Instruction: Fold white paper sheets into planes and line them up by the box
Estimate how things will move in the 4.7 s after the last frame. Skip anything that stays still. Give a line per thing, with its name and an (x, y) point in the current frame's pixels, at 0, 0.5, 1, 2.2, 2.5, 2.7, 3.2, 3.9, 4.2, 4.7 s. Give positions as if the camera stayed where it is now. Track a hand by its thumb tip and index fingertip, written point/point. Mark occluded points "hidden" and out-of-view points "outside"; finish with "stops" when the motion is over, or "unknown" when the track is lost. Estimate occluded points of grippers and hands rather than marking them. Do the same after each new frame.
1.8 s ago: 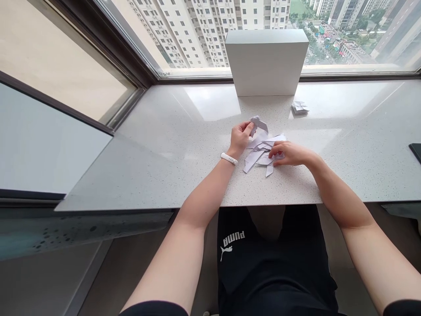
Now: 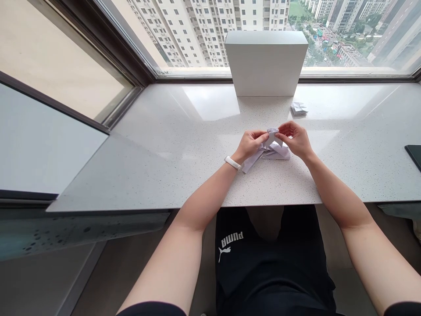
small folded white paper bundle: (272, 135) (273, 135) (272, 132) (320, 112) (321, 109) stops
nested white paper planes: (280, 150) (280, 150) (280, 150) (280, 150) (280, 150) (280, 150) (280, 150) (280, 150) (280, 147) (286, 139)
left hand: (273, 133)/(272, 138) (276, 135)/(273, 139) (274, 131)/(272, 134) (248, 111)/(249, 126) (248, 111)/(250, 127) (248, 112)/(250, 128) (248, 111)/(250, 128) (255, 120)/(253, 130) (261, 129)/(260, 132) (272, 134)/(267, 136)
right hand: (271, 133)/(277, 132) (270, 132)/(277, 131) (270, 131)/(277, 134) (326, 113)/(328, 110) (328, 110)/(328, 107) (327, 109)/(326, 107) (326, 109)/(326, 107) (287, 129)/(290, 131) (276, 147)/(280, 142) (275, 139)/(280, 134)

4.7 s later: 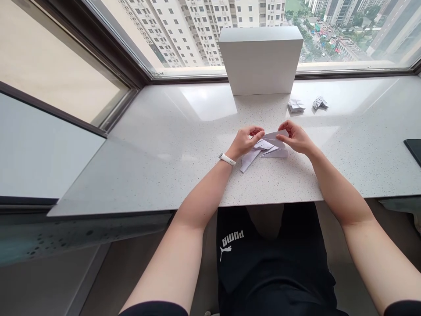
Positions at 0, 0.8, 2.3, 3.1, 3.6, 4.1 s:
nested white paper planes: (276, 137) (254, 110) (275, 120) (255, 107) stops
left hand: (269, 132)/(264, 134) (247, 108)/(244, 122) (267, 125)/(266, 130) (250, 114)/(248, 119) stops
right hand: (272, 137)/(277, 132) (278, 158)/(283, 150) (283, 122)/(287, 122) (261, 150)/(256, 142) (266, 139)/(263, 139) (267, 134)/(265, 136)

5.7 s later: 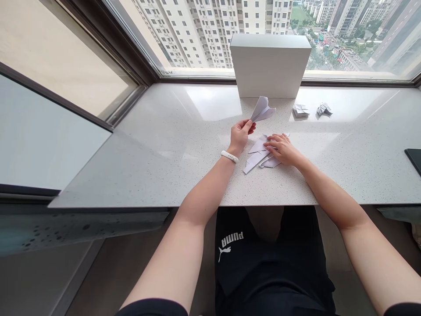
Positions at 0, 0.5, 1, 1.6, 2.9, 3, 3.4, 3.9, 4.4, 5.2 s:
nested white paper planes: (262, 111) (262, 111) (262, 111) (278, 121) (281, 123) (281, 123) (279, 125) (280, 117) (289, 112) (304, 123)
left hand: (255, 117)/(253, 122) (255, 118)/(254, 122) (254, 119)/(254, 122) (268, 126)/(263, 130) (274, 127)/(271, 133) (274, 129)/(271, 134) (275, 133)/(270, 141) (274, 126)/(274, 134) (278, 132)/(277, 138) (267, 126)/(265, 132)
right hand: (265, 147)/(261, 148) (264, 145)/(266, 142) (274, 134)/(274, 134) (286, 120)/(288, 114) (281, 123)/(276, 125) (282, 124)/(276, 126) (282, 122)/(280, 118) (275, 128)/(275, 129) (284, 120)/(289, 126) (308, 132)/(308, 128)

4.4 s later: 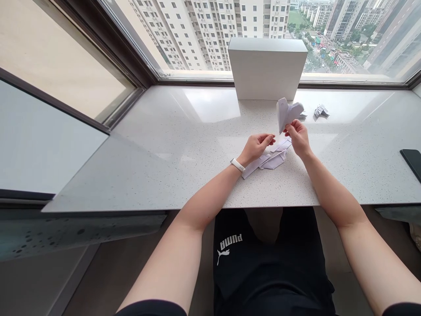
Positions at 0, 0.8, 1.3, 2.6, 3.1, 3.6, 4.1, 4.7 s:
nested white paper planes: (287, 114) (302, 124) stops
stacked white paper boats: (282, 145) (282, 145) (282, 145) (282, 145) (280, 147) (276, 144) (258, 126) (261, 125)
left hand: (276, 134)/(276, 139) (265, 128)/(263, 134) (265, 128)/(263, 134) (266, 130)/(264, 135) (265, 145)/(263, 147) (269, 140)/(268, 140) (251, 125)/(252, 128) (253, 128)/(249, 126)
right hand: (282, 122)/(287, 127) (307, 133)/(306, 129) (306, 133)/(303, 133) (299, 131)/(303, 128) (284, 141)/(275, 140) (280, 138)/(275, 139) (278, 150)/(276, 144) (281, 153)/(286, 149)

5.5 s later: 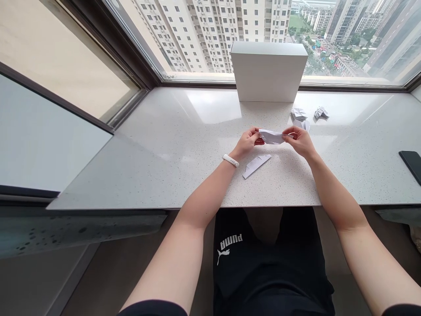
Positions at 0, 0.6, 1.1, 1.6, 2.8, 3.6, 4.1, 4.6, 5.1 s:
white paper boat: (256, 165) (256, 165) (256, 165) (256, 165) (269, 137) (271, 140) (271, 139) (274, 140) (273, 135)
right hand: (280, 137)/(282, 135) (280, 138)/(280, 136) (282, 131)/(285, 129) (281, 132)/(287, 129) (281, 132)/(283, 136) (281, 130)/(286, 135) (281, 130)/(287, 135) (282, 130)/(290, 132) (282, 128)/(285, 126)

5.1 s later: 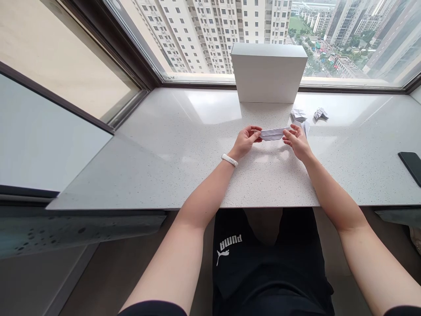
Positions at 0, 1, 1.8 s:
stacked white paper boats: (272, 134) (324, 133) (324, 131)
white paper boat: (272, 136) (324, 133) (324, 132)
right hand: (282, 128)/(285, 126) (333, 127)/(337, 125) (334, 130)/(340, 126)

